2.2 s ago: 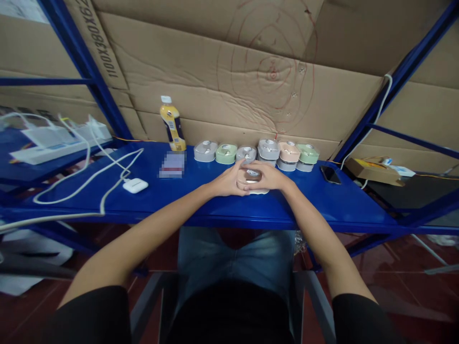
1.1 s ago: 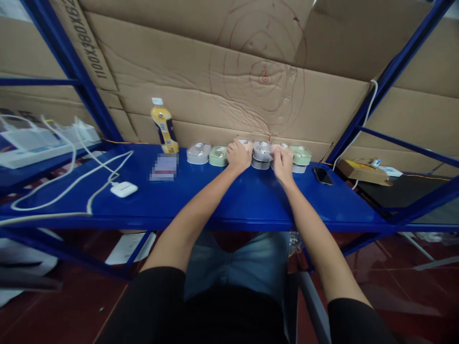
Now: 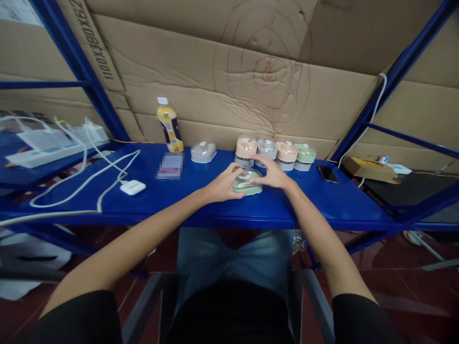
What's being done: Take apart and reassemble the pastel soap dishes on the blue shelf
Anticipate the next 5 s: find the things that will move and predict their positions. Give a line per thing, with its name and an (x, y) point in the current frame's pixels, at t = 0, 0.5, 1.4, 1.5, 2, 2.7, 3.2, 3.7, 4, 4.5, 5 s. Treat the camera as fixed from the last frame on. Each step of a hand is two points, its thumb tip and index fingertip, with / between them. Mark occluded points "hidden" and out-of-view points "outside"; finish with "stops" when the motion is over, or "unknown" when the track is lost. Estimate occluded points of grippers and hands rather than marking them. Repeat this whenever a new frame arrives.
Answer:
grey soap dish: (204, 152) (204, 152) (204, 152) (204, 152) (204, 152) (204, 152) (204, 152) (204, 152) (208, 150) (212, 138) (248, 178)
green soap dish: (247, 182) (244, 180) (222, 169) (223, 168) (243, 178) (245, 179) (216, 168) (226, 154) stops
left hand: (244, 193)/(245, 177) (244, 193)/(244, 165) (223, 176)/(220, 172) (224, 175)/(221, 169) (242, 192)/(241, 163) (246, 197)/(243, 165) (221, 175)/(203, 164) (229, 163)/(223, 152) (213, 155)/(200, 142) (215, 151)/(199, 132) (247, 195)/(251, 165)
right hand: (250, 174)/(251, 160) (248, 179)/(249, 162) (270, 186)/(268, 170) (270, 186)/(268, 169) (255, 182)/(250, 160) (244, 192)/(235, 171) (254, 162)/(251, 162) (251, 166)/(250, 170) (249, 168)/(248, 171) (253, 162)/(254, 159) (242, 192)/(241, 169)

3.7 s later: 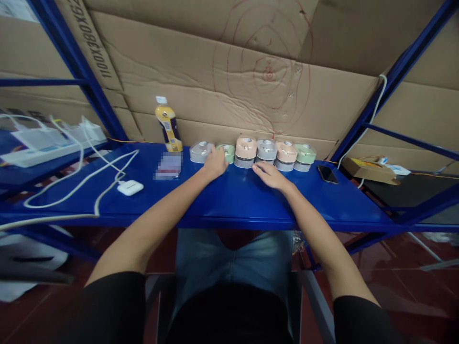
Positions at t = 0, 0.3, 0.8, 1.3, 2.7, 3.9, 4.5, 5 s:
grey soap dish: (201, 152) (207, 150) (211, 138) (247, 179) (243, 175) (249, 180) (217, 139) (226, 145)
left hand: (228, 163)/(223, 152) (213, 155)/(199, 142) (215, 151)/(199, 132) (247, 195)/(251, 165) (239, 183)/(239, 166) (247, 198)/(249, 164) (223, 149)/(203, 133) (230, 143)/(217, 139)
right hand: (251, 166)/(249, 170) (249, 168)/(248, 172) (253, 162)/(254, 160) (242, 193)/(241, 169) (271, 181)/(272, 165) (247, 192)/(241, 171) (303, 143)/(301, 142) unknown

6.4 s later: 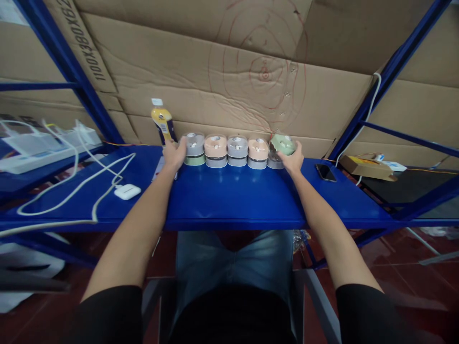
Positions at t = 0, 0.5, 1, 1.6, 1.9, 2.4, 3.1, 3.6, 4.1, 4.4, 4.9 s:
green soap dish: (283, 144) (244, 170) (239, 179) (229, 169) (216, 170) (241, 179) (244, 181) (292, 176) (292, 159) stops
grey soap dish: (275, 162) (275, 162) (275, 162) (275, 162) (275, 162) (275, 162) (275, 162) (275, 162) (275, 162) (274, 159) (278, 181)
left hand: (186, 137)/(177, 141) (240, 183)/(240, 159) (239, 197)/(237, 166) (227, 178)/(225, 174) (215, 177)/(211, 175) (242, 190)/(241, 164) (244, 200)/(241, 166) (240, 191)/(238, 172) (239, 190)/(238, 173) (239, 190)/(238, 174) (242, 195)/(238, 171)
right hand: (278, 152)/(295, 141) (258, 184)/(248, 157) (237, 189)/(237, 166) (267, 189)/(263, 171) (267, 190)/(264, 171) (251, 183)/(246, 161) (239, 193)/(233, 171) (289, 181)/(301, 172) (291, 158)/(300, 156) (271, 169)/(274, 155) (266, 177)/(278, 169)

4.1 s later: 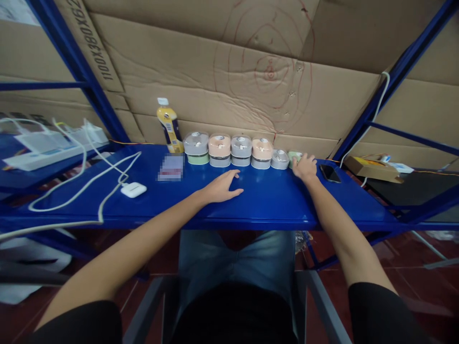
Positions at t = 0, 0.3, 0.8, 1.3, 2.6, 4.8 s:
grey soap dish: (280, 160) (278, 160) (282, 182) (242, 181) (244, 178) hidden
left hand: (243, 190)/(241, 173) (243, 190)/(241, 174) (245, 195)/(242, 170) (244, 199)/(243, 166) (246, 193)/(241, 159) unknown
right hand: (295, 158)/(304, 156) (274, 169)/(277, 156) (270, 178)/(282, 169) (237, 193)/(235, 170) (241, 191)/(236, 168) (261, 150)/(272, 146)

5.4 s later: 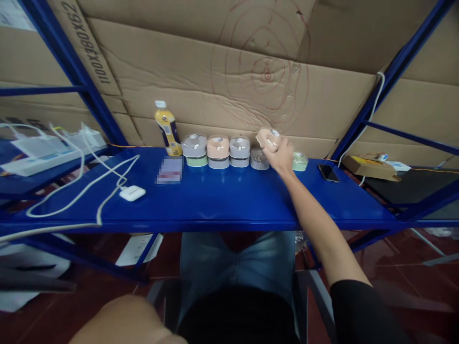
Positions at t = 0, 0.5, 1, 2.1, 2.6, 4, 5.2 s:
peach soap dish: (269, 140) (244, 181) (242, 181) (233, 169) (244, 178) (285, 142) (298, 152)
grey soap dish: (260, 160) (260, 160) (260, 160) (260, 160) (260, 160) (260, 160) (260, 177)
right hand: (265, 149)/(277, 140) (256, 192)/(246, 169) (241, 196)/(237, 170) (269, 184)/(265, 166) (242, 190)/(236, 167) (278, 151)/(291, 136) (250, 171)/(260, 160)

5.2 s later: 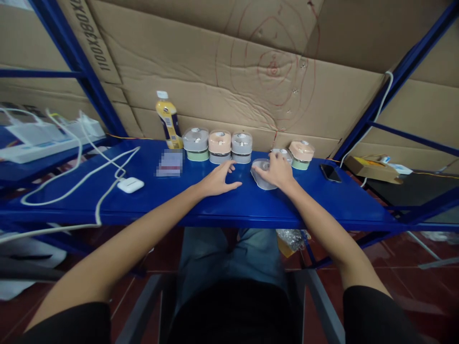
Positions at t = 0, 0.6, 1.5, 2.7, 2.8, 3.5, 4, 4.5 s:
grey soap dish: (263, 174) (244, 179) (238, 172) (241, 178) (242, 179) (248, 181) (261, 173) (257, 155)
left hand: (241, 184)/(239, 164) (241, 194)/(242, 164) (235, 180)/(234, 163) (242, 193)/(239, 162) (241, 193)/(239, 162) (241, 194)/(244, 167) (239, 184)/(241, 172) (239, 185)/(240, 176)
right hand: (252, 168)/(263, 158) (245, 186)/(244, 162) (259, 172)/(260, 152) (239, 192)/(234, 169) (238, 193)/(233, 169) (256, 194)/(251, 171) (263, 185)/(265, 169) (251, 147)/(256, 145)

